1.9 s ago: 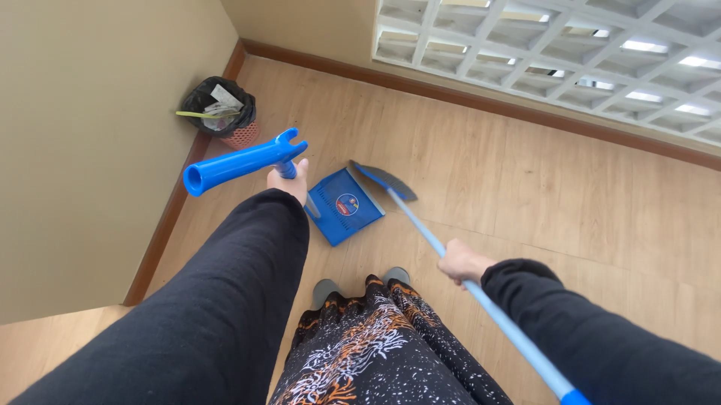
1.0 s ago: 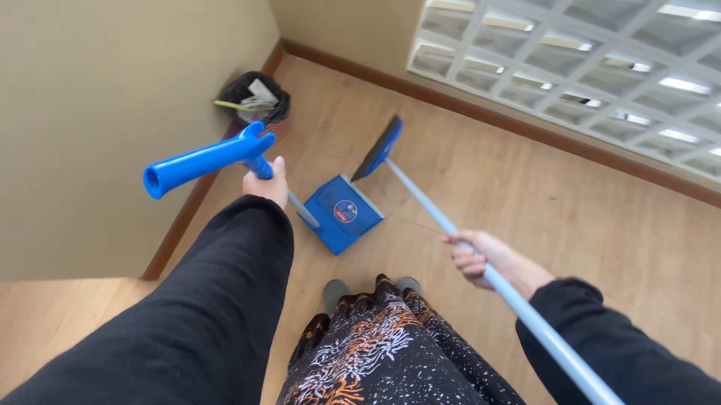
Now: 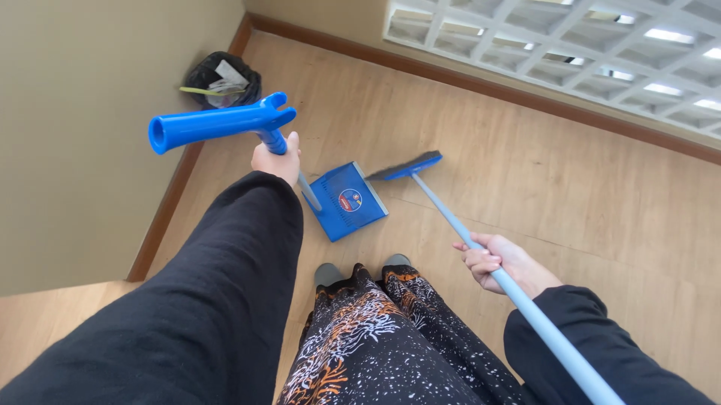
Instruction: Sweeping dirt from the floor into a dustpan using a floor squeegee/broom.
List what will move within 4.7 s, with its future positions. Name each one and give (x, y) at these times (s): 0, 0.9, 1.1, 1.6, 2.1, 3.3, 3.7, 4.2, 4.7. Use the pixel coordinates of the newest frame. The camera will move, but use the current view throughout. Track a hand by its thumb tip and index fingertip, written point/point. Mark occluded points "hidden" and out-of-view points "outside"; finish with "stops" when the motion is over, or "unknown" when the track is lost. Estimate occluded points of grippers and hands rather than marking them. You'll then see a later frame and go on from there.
blue long-handled dustpan: (342, 202) (346, 209) (343, 213) (330, 212) (322, 217) (307, 219) (307, 220) (296, 228) (261, 256)
blue broom with grey bristles: (455, 224) (480, 232) (455, 254) (415, 261) (460, 207) (420, 240) (446, 239) (368, 248) (362, 213)
left hand: (296, 136)/(296, 151) (300, 156)/(295, 169) (300, 159)/(295, 171) (287, 159)/(282, 170) (253, 155)/(254, 168) (250, 174)/(247, 185) (255, 178)/(251, 187) (251, 184)/(248, 194) (154, 221)/(162, 230)
right hand: (473, 239)/(460, 247) (501, 272)/(503, 270) (483, 295)/(484, 292) (436, 300)/(429, 283) (468, 233)/(480, 235) (437, 270)/(439, 265) (460, 261)/(464, 262) (383, 267)/(382, 272) (383, 224)/(377, 231)

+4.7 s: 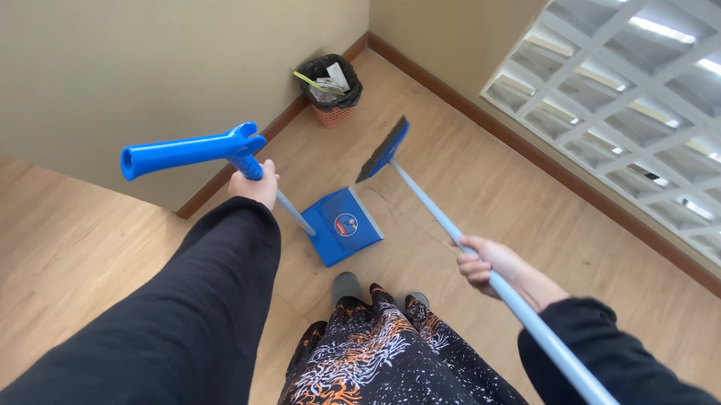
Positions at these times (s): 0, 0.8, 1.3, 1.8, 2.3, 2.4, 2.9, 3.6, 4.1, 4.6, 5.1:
blue long-handled dustpan: (339, 227) (293, 237) (294, 230) (268, 225) (245, 231) (248, 230) (261, 213) (261, 194) (259, 193) (256, 190) (265, 182)
blue broom with grey bristles: (445, 223) (376, 200) (473, 250) (408, 209) (331, 174) (327, 168) (345, 153) (361, 130) (358, 117) (366, 108) (349, 103)
pink wastebasket with black liner: (330, 89) (330, 89) (330, 89) (330, 89) (330, 89) (330, 89) (330, 89) (358, 66) (347, 63) (361, 46) (370, 42)
left hand: (270, 163)/(271, 173) (199, 183)/(207, 189) (213, 172)/(219, 180) (177, 172)/(183, 183) (152, 190)/(160, 201) (153, 192)/(162, 203) (159, 186)/(169, 196) (160, 169)/(168, 177) (161, 166)/(170, 176) (159, 166)/(168, 175) (169, 162)/(174, 171)
right hand: (462, 240)/(454, 245) (388, 205)/(390, 212) (485, 262)/(487, 267) (427, 218)/(418, 224) (346, 183)/(350, 185) (342, 175)/(347, 177) (355, 157)/(360, 163) (375, 132)/(378, 138) (373, 118)/(373, 125) (379, 109)/(379, 117) (358, 102)/(362, 107)

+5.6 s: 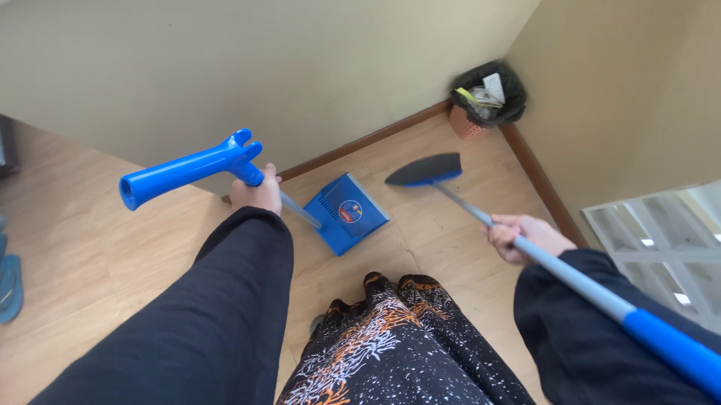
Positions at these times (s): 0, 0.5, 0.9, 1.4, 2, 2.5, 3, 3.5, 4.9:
blue long-handled dustpan: (344, 214) (345, 220) (351, 218) (355, 224) (395, 235) (425, 243) (431, 248) (465, 249) (436, 324)
blue broom with grey bristles: (479, 215) (498, 239) (435, 187) (464, 215) (536, 353) (557, 280) (527, 232) (595, 309) outside
left hand: (269, 166)/(270, 175) (274, 159)/(274, 167) (280, 152)/(280, 162) (301, 149)/(300, 158) (373, 154)/(367, 161) (407, 157)/(399, 165) (412, 156)/(405, 165) (445, 169)/(436, 177) (443, 239)/(430, 240)
right hand: (495, 216)/(487, 227) (512, 250)/(509, 259) (447, 193)/(453, 198) (472, 224)/(478, 229) (546, 371)/(544, 377) (572, 298)/(576, 305) (532, 242)/(538, 248) (602, 318)/(612, 328) outside

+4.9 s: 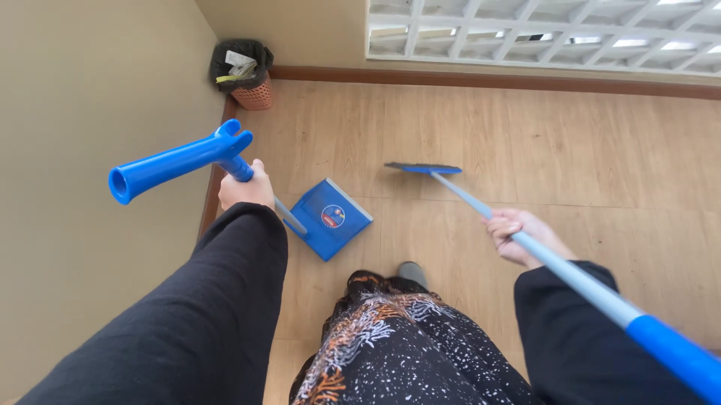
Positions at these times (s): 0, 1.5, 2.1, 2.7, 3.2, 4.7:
blue long-handled dustpan: (327, 219) (349, 215) (340, 222) (337, 233) (330, 239) (290, 272)
blue broom with grey bristles: (475, 204) (443, 169) (455, 227) (452, 188) (400, 234) (387, 232)
left hand: (257, 163)/(256, 174) (269, 181)/(272, 194) (272, 196)/(272, 204) (270, 205)/(269, 212) (262, 214)/(261, 224) (203, 257)/(208, 268)
right hand: (495, 214)/(488, 218) (468, 196)/(469, 196) (490, 251)/(482, 248) (485, 212)/(490, 214) (436, 255)/(427, 248) (421, 253)/(407, 234)

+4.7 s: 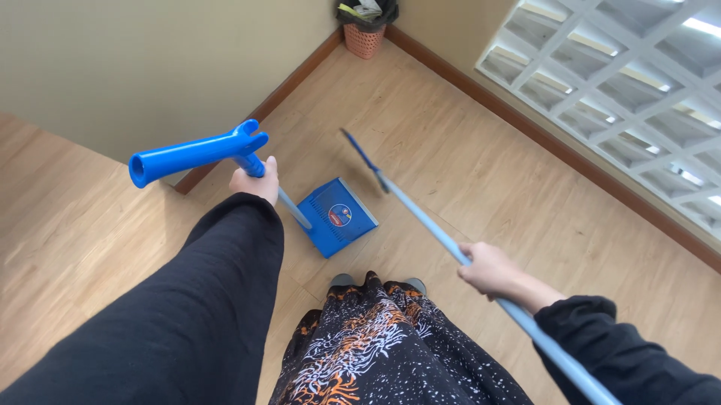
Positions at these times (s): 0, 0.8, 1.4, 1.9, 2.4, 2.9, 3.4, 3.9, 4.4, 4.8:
blue long-handled dustpan: (333, 217) (314, 225) (313, 225) (308, 228) (294, 230) (295, 230) (297, 228) (289, 229) (292, 249) (289, 255)
blue broom with grey bristles: (440, 235) (400, 246) (416, 229) (456, 191) (437, 160) (419, 157) (407, 178) (428, 232) (445, 246) (455, 220)
left hand: (274, 160)/(270, 171) (251, 178)/(252, 190) (253, 177)/(251, 186) (231, 194)/(232, 205) (207, 209)/(212, 220) (209, 201)/(207, 213) (219, 191)/(222, 203) (232, 195)/(230, 204) (236, 204)/(233, 209) (233, 206)/(228, 213)
right hand: (462, 270)/(455, 247) (425, 275)/(422, 272) (436, 258)/(432, 239) (476, 212)/(481, 217) (456, 181)/(464, 190) (432, 178)/(440, 184) (434, 198)/(435, 196) (459, 255)/(459, 255) (475, 277)/(473, 271) (474, 241)/(479, 248)

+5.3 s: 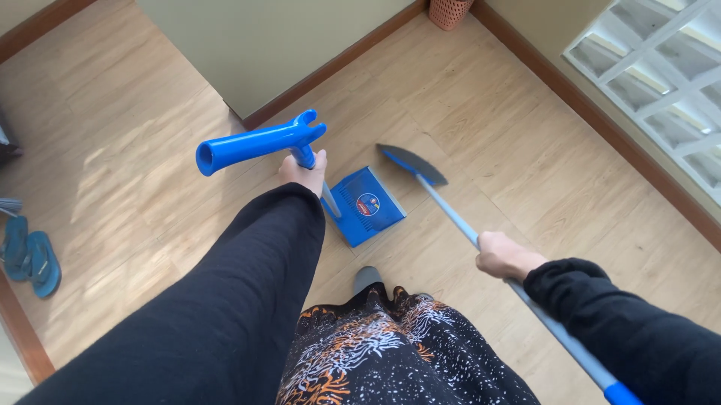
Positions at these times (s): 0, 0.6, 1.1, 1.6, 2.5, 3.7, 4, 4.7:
blue long-handled dustpan: (360, 207) (350, 208) (338, 225) (333, 231) (261, 265) (235, 260) (236, 251) (254, 257)
blue broom with grey bristles: (463, 227) (465, 229) (463, 220) (402, 259) (353, 198) (307, 157) (365, 179) (283, 164)
left hand: (322, 153)/(317, 160) (307, 172)/(300, 181) (287, 174)/(282, 184) (275, 183)/(272, 191) (148, 236)/(157, 243) (112, 284)/(125, 285) (126, 257)/(140, 260) (142, 259)/(155, 264)
right hand: (485, 256)/(489, 254) (490, 263)/(487, 255) (487, 248)/(490, 249) (422, 284)/(424, 285) (372, 209)/(377, 210) (320, 156)/(324, 153) (382, 181)/(385, 181) (301, 165)/(305, 164)

